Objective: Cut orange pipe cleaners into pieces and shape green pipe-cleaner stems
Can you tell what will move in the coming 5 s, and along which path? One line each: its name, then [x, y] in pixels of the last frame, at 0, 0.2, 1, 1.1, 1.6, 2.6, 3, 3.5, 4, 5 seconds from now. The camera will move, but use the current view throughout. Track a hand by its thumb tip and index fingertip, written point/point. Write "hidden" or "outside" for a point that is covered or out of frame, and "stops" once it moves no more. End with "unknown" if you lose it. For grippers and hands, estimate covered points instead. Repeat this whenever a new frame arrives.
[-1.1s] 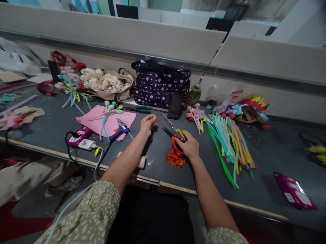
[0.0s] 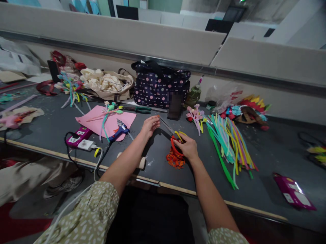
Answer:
red and yellow handled scissors: [173, 132] [173, 132] [173, 132] [173, 132] [173, 131] [174, 133] [188, 128] [192, 128] [192, 127] [184, 131]
short orange pipe cleaner piece: hidden hidden hidden hidden hidden hidden hidden hidden [179, 140] [165, 122]
left hand: [160, 119]/[158, 117] [161, 119]/[158, 117] [161, 119]/[158, 118] [160, 119]/[158, 118] [156, 117]/[154, 116] [153, 119]/[153, 118] [166, 128]/[166, 127] [176, 142]/[178, 143] [178, 142]/[182, 143] [165, 121]/[163, 120]
right hand: [174, 140]/[177, 133] [174, 140]/[176, 133] [174, 140]/[175, 134] [174, 140]/[175, 135] [174, 140]/[179, 133] [176, 139]/[180, 134] [188, 132]/[186, 133] [191, 131]/[189, 132] [190, 131]/[189, 132] [183, 134]/[181, 132]

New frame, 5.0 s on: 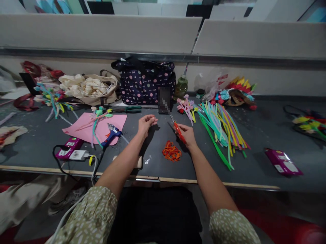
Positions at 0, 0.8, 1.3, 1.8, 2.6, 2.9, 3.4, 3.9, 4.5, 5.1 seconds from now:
red and yellow handled scissors: [175, 125] [165, 127] stops
short orange pipe cleaner piece: [155, 119] [148, 115] stops
left hand: [156, 117]/[154, 117] [149, 115]/[148, 114] stops
right hand: [174, 127]/[173, 126] [168, 135]/[169, 128] stops

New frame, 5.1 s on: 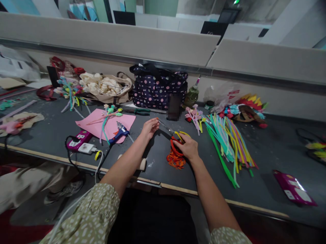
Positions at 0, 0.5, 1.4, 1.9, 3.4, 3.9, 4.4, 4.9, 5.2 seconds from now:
red and yellow handled scissors: [173, 132] [173, 133] [173, 132] [174, 132] [189, 126] [188, 126] [187, 129] [178, 132] [177, 132]
short orange pipe cleaner piece: hidden hidden hidden hidden hidden hidden [172, 129] [164, 125] [163, 124]
left hand: [159, 120]/[157, 119] [159, 121]/[158, 119] [159, 122]/[158, 120] [154, 120]/[152, 118] [177, 145]/[188, 144] [182, 146]/[188, 143] [172, 132]/[175, 132] [163, 126]/[166, 127] [163, 125]/[165, 126]
right hand: [174, 140]/[177, 134] [174, 140]/[177, 134] [175, 140]/[179, 133] [176, 139]/[180, 133] [189, 130]/[187, 132] [188, 131]/[186, 132] [186, 132]/[184, 131] [179, 138]/[180, 131] [178, 138]/[179, 132]

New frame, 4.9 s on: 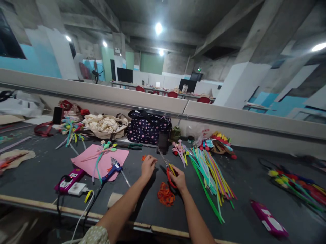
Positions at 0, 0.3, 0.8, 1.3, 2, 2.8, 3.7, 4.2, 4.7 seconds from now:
red and yellow handled scissors: [168, 166] [167, 166] [167, 167] [165, 169] [164, 167] [171, 163] [176, 163] [179, 164] [176, 166]
short orange pipe cleaner piece: [156, 160] [155, 159] [153, 157] stops
left hand: [155, 162]/[158, 162] [155, 160]/[156, 161] [154, 157]/[153, 157] [151, 154]/[150, 154] [150, 154]/[149, 154] [150, 155]/[149, 154] stops
right hand: [169, 172]/[169, 166] [168, 173]/[169, 166] [168, 174]/[168, 166] [166, 175]/[167, 167] [166, 175]/[168, 166] [171, 171]/[173, 165] [172, 169]/[177, 164] [176, 171]/[175, 164] [175, 170]/[176, 166]

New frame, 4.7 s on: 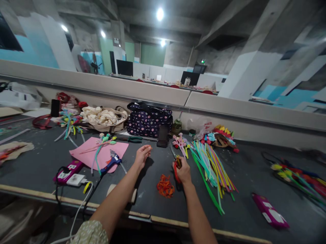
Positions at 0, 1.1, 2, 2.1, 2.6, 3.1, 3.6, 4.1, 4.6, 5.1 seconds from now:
red and yellow handled scissors: [176, 159] [166, 162] stops
short orange pipe cleaner piece: [151, 148] [152, 149] [152, 149] [152, 149] [152, 149] [148, 149] [144, 149] [145, 150] [149, 148] [150, 147]
left hand: [152, 148]/[150, 147] [154, 150]/[152, 148] [154, 149]/[152, 149] [154, 150]/[152, 149] [154, 150]/[152, 149] [148, 149]/[146, 148] [145, 149]/[143, 147] [147, 149]/[145, 148] [151, 148]/[148, 147] [151, 148]/[149, 147]
right hand: [174, 162]/[176, 159] [164, 168]/[170, 167] [165, 167]/[170, 168] [165, 167]/[170, 168] [164, 168]/[169, 169] [167, 167]/[172, 166] [167, 167]/[172, 166] [167, 167]/[172, 162] [167, 166]/[170, 161] [166, 167]/[169, 161]

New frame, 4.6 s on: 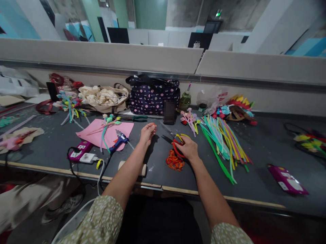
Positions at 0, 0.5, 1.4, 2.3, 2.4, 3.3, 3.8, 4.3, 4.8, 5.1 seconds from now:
right hand: [175, 142]/[178, 137] [174, 143]/[177, 137] [174, 143]/[177, 137] [174, 144]/[176, 138] [174, 144]/[176, 138] [173, 144]/[176, 141] [174, 143]/[177, 140] [174, 143]/[180, 138] [180, 140]/[185, 137] [183, 144]/[187, 141]

